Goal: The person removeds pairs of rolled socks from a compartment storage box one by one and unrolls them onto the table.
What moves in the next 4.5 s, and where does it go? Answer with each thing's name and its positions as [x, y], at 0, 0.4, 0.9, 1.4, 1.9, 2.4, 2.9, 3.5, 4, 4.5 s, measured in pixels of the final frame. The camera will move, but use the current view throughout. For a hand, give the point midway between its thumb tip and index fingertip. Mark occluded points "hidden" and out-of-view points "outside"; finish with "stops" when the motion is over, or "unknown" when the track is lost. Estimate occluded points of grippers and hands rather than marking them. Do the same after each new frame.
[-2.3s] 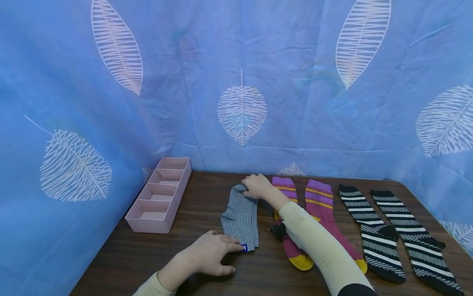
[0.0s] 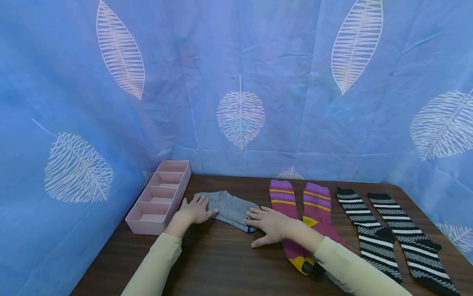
gray ankle sock with blue trim: [228, 206] [236, 212] [248, 215] [254, 212] [258, 212] [258, 211] [256, 206] [240, 199] [225, 202] [221, 208]
gray ankle sock with blue trim: [225, 220] [228, 223] [237, 228] [241, 227] stops
left hand: [216, 204] [230, 200] [250, 200] [260, 199] [263, 198] [259, 195] [257, 187] [243, 179] [229, 184] [226, 191]
right hand: [252, 233] [247, 249] [248, 257] [250, 257] [260, 259] [260, 255] [260, 251] [239, 245] unknown

